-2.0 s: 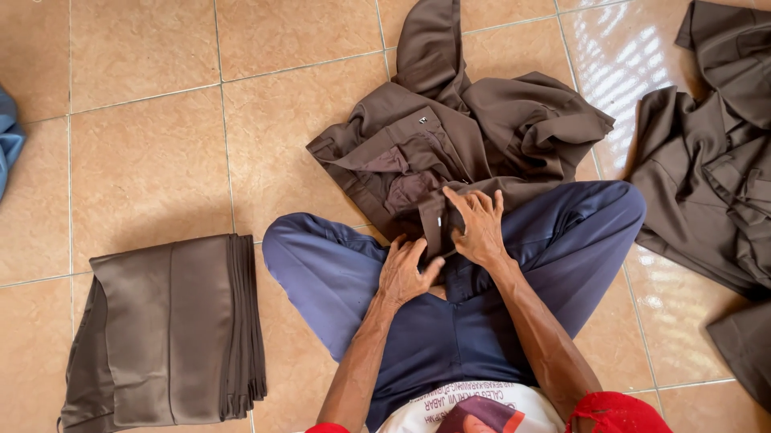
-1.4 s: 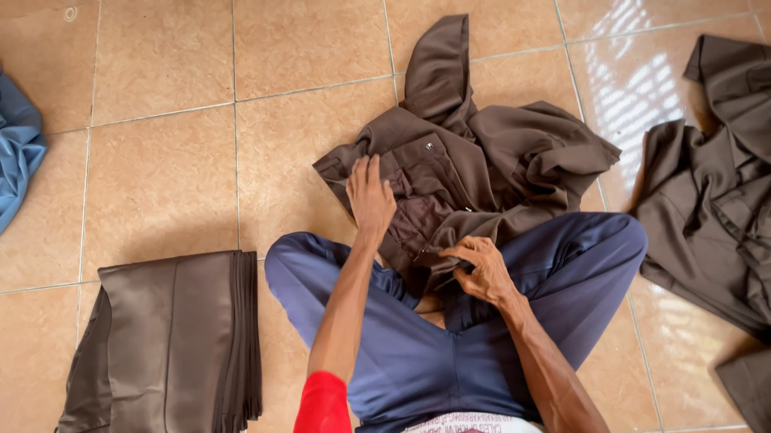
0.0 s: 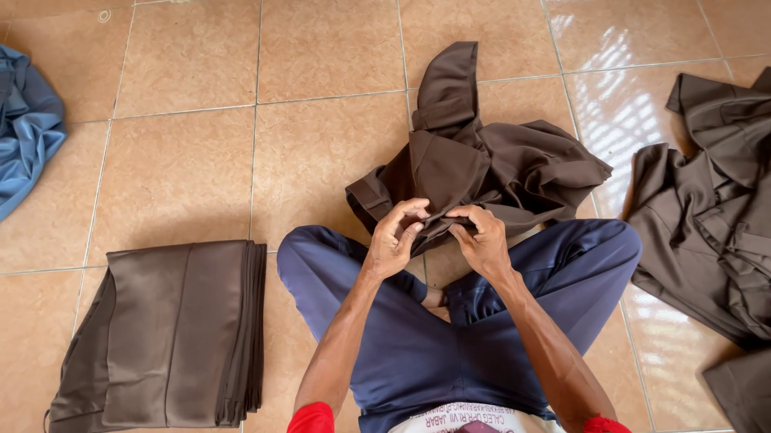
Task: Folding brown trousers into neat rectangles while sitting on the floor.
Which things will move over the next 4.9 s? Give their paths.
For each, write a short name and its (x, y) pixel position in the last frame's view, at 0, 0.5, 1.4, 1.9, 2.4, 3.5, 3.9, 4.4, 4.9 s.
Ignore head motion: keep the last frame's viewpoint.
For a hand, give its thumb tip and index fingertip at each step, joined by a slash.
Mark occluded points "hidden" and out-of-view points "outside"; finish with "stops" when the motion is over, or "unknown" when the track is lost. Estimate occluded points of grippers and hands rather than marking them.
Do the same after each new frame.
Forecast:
brown trousers: (472, 166) (468, 168) (477, 172) (446, 186) (444, 187) (422, 202) (401, 210) stops
left hand: (420, 222)/(428, 203) (436, 233)/(432, 220) (377, 203)/(396, 195) (307, 222)/(312, 217) (306, 221)/(317, 214) (185, 156)/(170, 138) (156, 157)/(141, 146) (151, 152)/(153, 155) (156, 151)/(142, 142)
right hand: (450, 227)/(449, 215) (445, 230)/(446, 201) (450, 229)/(455, 189) (459, 230)/(457, 227) (444, 198)/(444, 192) (466, 239)/(473, 233) (495, 246)/(500, 239) (493, 247)/(482, 233) (477, 247)/(482, 230)

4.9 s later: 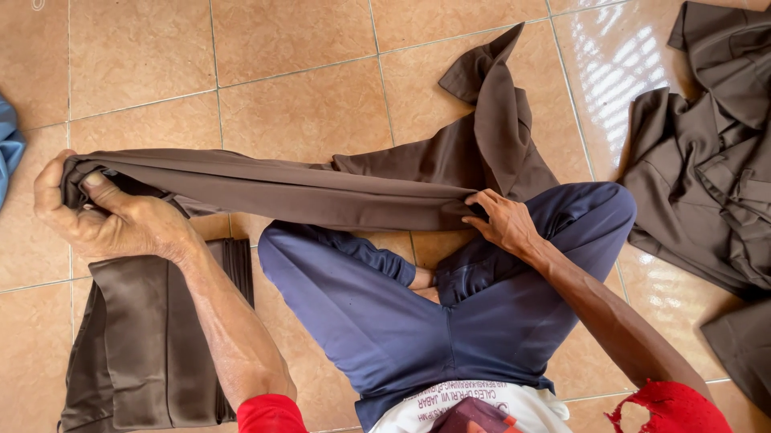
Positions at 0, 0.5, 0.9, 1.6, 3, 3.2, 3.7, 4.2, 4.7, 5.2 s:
brown trousers: (379, 190) (361, 146) (405, 91) outside (401, 108) (381, 111) (356, 144) (343, 144) (342, 134) (346, 24)
left hand: (85, 168)/(72, 158) (86, 121)/(78, 118) (115, 78)/(83, 51) outside (397, 138)/(408, 106) (329, 127)/(342, 92) (281, 191)/(287, 167) (282, 207)/(281, 179) (282, 191)/(284, 157) (250, 86)/(255, 46)
right hand: (468, 220)/(472, 201) (608, 117)/(609, 90) (659, 65)/(655, 43) (722, 7)/outside (494, 153)/(494, 132) (505, 131)/(498, 118) (453, 200)/(449, 202) (475, 184)/(467, 180) (556, 126)/(550, 118) outside

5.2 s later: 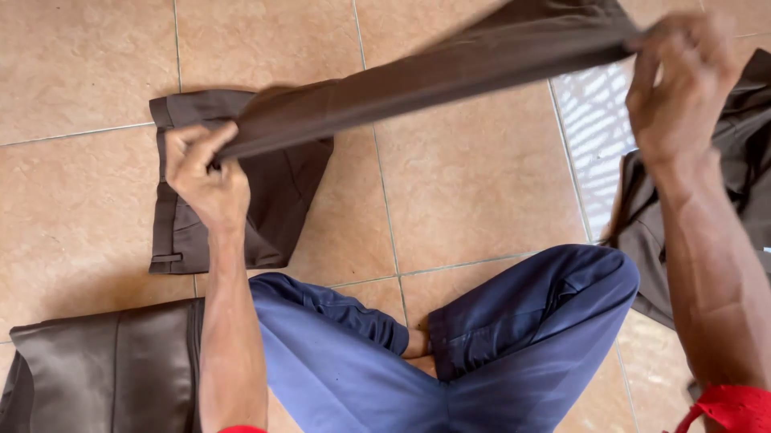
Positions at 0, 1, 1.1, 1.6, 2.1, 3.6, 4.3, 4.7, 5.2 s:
brown trousers: (337, 111) (349, 179) (350, 179) (353, 181) (358, 182) (363, 193) (325, 199) (312, 199) (345, 197)
left hand: (226, 163)/(234, 125) (325, 249)/(319, 246) (323, 248)/(320, 246) (322, 247)/(320, 247) (333, 250)/(332, 249) (411, 263)/(407, 248) (470, 280)/(473, 271) (476, 289)/(470, 282) (367, 287)/(364, 279)
right hand: (652, 44)/(634, 47) (511, 197)/(521, 190) (510, 198)/(517, 195) (516, 199)/(520, 189) (530, 186)/(534, 187) (563, 195)/(559, 195) (358, 213)/(373, 169) (461, 214)/(479, 201) (501, 204)/(506, 206)

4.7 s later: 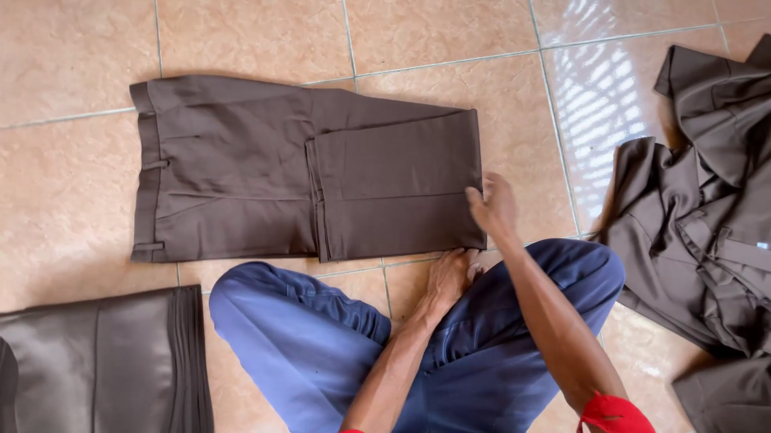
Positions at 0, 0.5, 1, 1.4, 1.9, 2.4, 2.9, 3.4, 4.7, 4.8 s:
brown trousers: (313, 174) (349, 171) (346, 164) (349, 166) (347, 162) (350, 163) (350, 164) (359, 166) (349, 155) (350, 154)
left hand: (484, 266)/(478, 259) (371, 265)/(368, 257) (287, 225)/(270, 210) (383, 215)/(356, 209) (366, 208)/(343, 195) (374, 151)/(366, 150) (373, 185)/(341, 157) (395, 191)/(381, 167) (388, 213)/(377, 187) (395, 238)/(384, 213)
right hand: (470, 188)/(489, 174) (513, 176)/(519, 179) (507, 185)/(517, 188) (506, 187)/(516, 187) (509, 193)/(515, 186) (514, 198)/(517, 189) (515, 195)/(517, 188) (485, 163)/(502, 139) (509, 171)/(531, 171) (506, 168)/(522, 169)

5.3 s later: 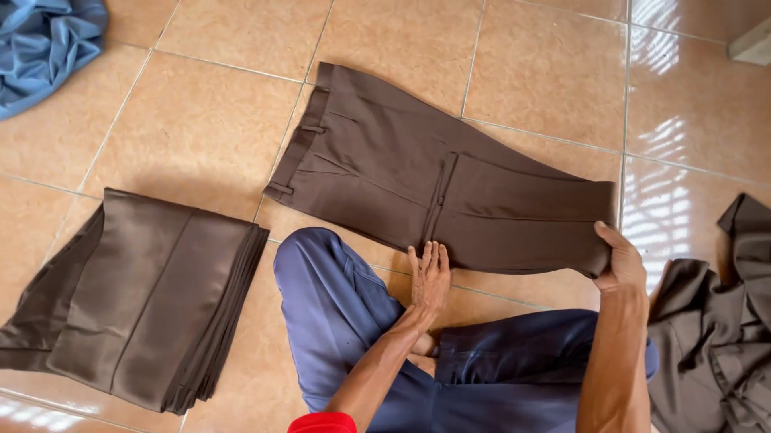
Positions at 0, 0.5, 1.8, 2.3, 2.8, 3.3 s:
brown trousers: (434, 186) (406, 153) (445, 177) (448, 173) (450, 183) (461, 189)
left hand: (442, 270)/(441, 246) (459, 254)/(458, 257) (369, 203)/(357, 198) (353, 202)/(349, 202) (354, 199)/(350, 197) (479, 267)/(472, 233)
right hand: (603, 227)/(595, 223) (405, 132)/(431, 109) (502, 253)/(504, 256) (496, 252)/(503, 254) (481, 276)/(487, 283) (485, 235)/(505, 219)

